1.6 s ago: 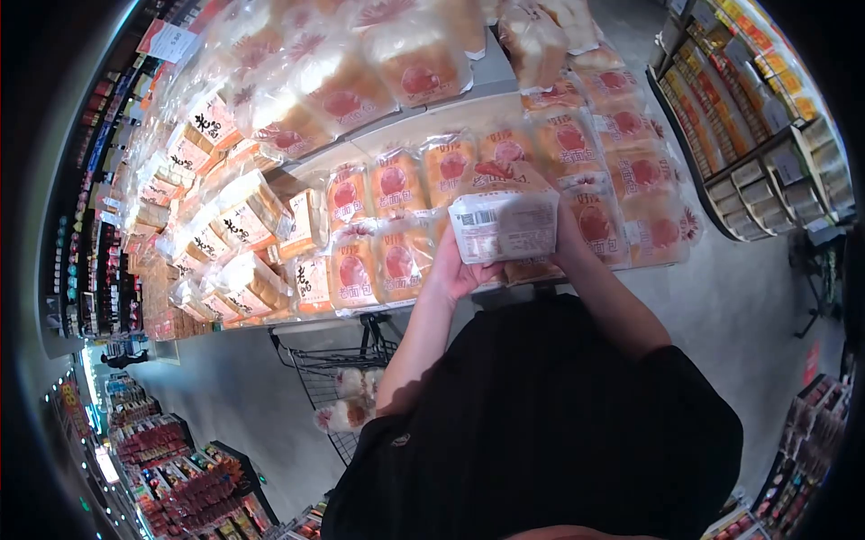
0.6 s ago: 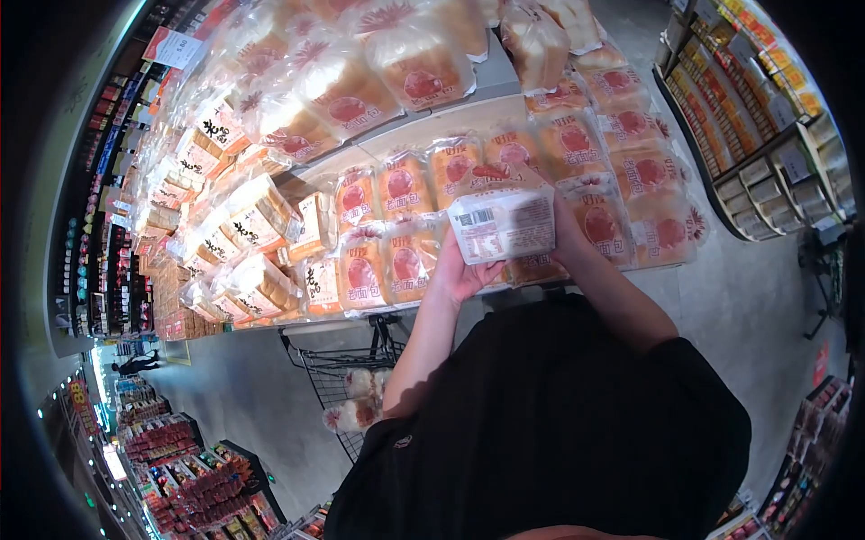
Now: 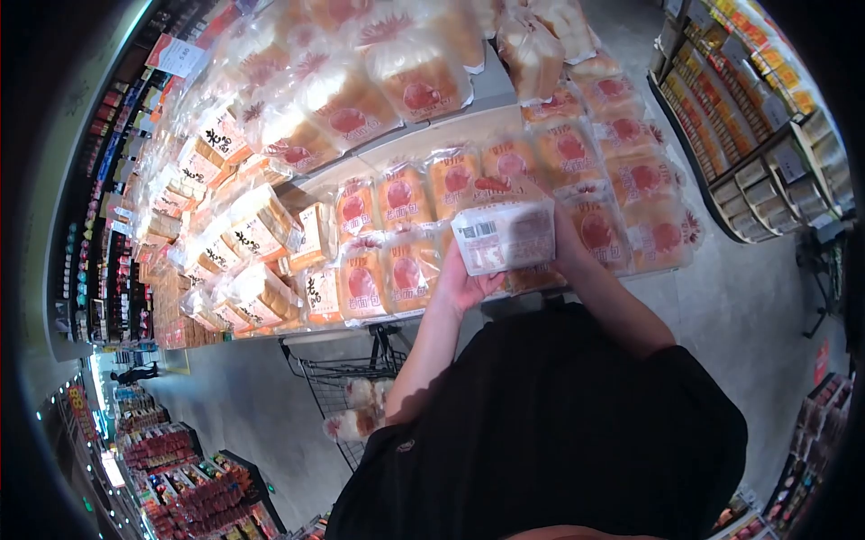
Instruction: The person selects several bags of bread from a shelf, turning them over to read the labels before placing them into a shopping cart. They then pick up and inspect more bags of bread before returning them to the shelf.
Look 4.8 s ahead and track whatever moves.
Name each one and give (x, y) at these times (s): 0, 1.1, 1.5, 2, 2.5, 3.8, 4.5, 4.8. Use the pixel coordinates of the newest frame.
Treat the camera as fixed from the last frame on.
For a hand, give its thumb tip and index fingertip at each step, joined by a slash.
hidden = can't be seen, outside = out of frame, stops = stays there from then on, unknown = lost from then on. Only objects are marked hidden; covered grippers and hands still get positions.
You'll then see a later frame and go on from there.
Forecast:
clear bread bag with red print: (504, 225) (600, 162) (605, 54) (574, 63) stops
black wire shopping cart: (346, 391) (346, 391) (346, 391) (346, 391) (346, 391) (365, 417) (388, 424) (395, 435)
left hand: (459, 228)/(499, 231) (595, 135)/(580, 131) (628, 58)/(590, 29) (576, 13)/(563, 6) (576, 16)/outside (396, 372)/(385, 377) (436, 395)/(435, 395) (461, 392)/(458, 393)
right hand: (538, 185)/(503, 189) (628, 168)/(632, 152) (619, 76)/(625, 60) (601, 50)/(586, 45) (591, 50)/(579, 46) (511, 246)/(501, 245) (458, 375)/(447, 363) (449, 391)/(427, 386)

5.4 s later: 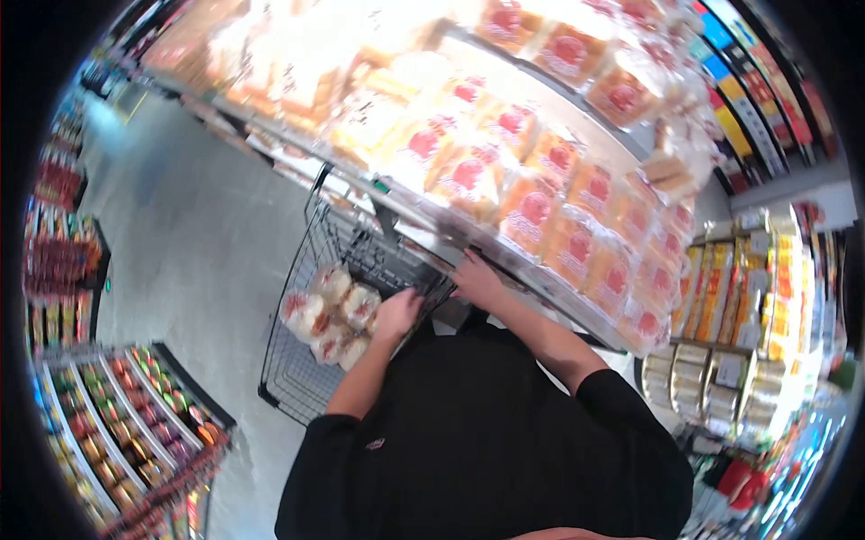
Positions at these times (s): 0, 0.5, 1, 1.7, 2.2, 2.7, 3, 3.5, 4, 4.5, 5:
black wire shopping cart: (345, 310) (356, 304) (354, 307) (359, 252) stops
clear bread bag with red print: (304, 315) (304, 315) (308, 319) (407, 239) (563, 267) (602, 261) (607, 242) (604, 233) (613, 231) (615, 228) (613, 223)
left hand: (418, 299)/(411, 296) (308, 295)/(290, 282) (292, 309)/(288, 313) (356, 206)/(369, 180) (623, 204)/(631, 203) (623, 244)/(620, 233) (623, 225)/(628, 236) (631, 207)/(638, 226) (640, 205)/(642, 225) (633, 209)/(637, 227) (625, 214)/(626, 227)
right hand: (454, 297)/(457, 278) (452, 296)/(456, 281) (452, 297)/(457, 282) (475, 276)/(494, 215) (587, 321)/(613, 259) (654, 284)/(633, 271) (674, 268)/(660, 249) (658, 249)/(637, 235) (674, 248)/(653, 228) (681, 247)/(663, 224) (686, 247)/(668, 224)

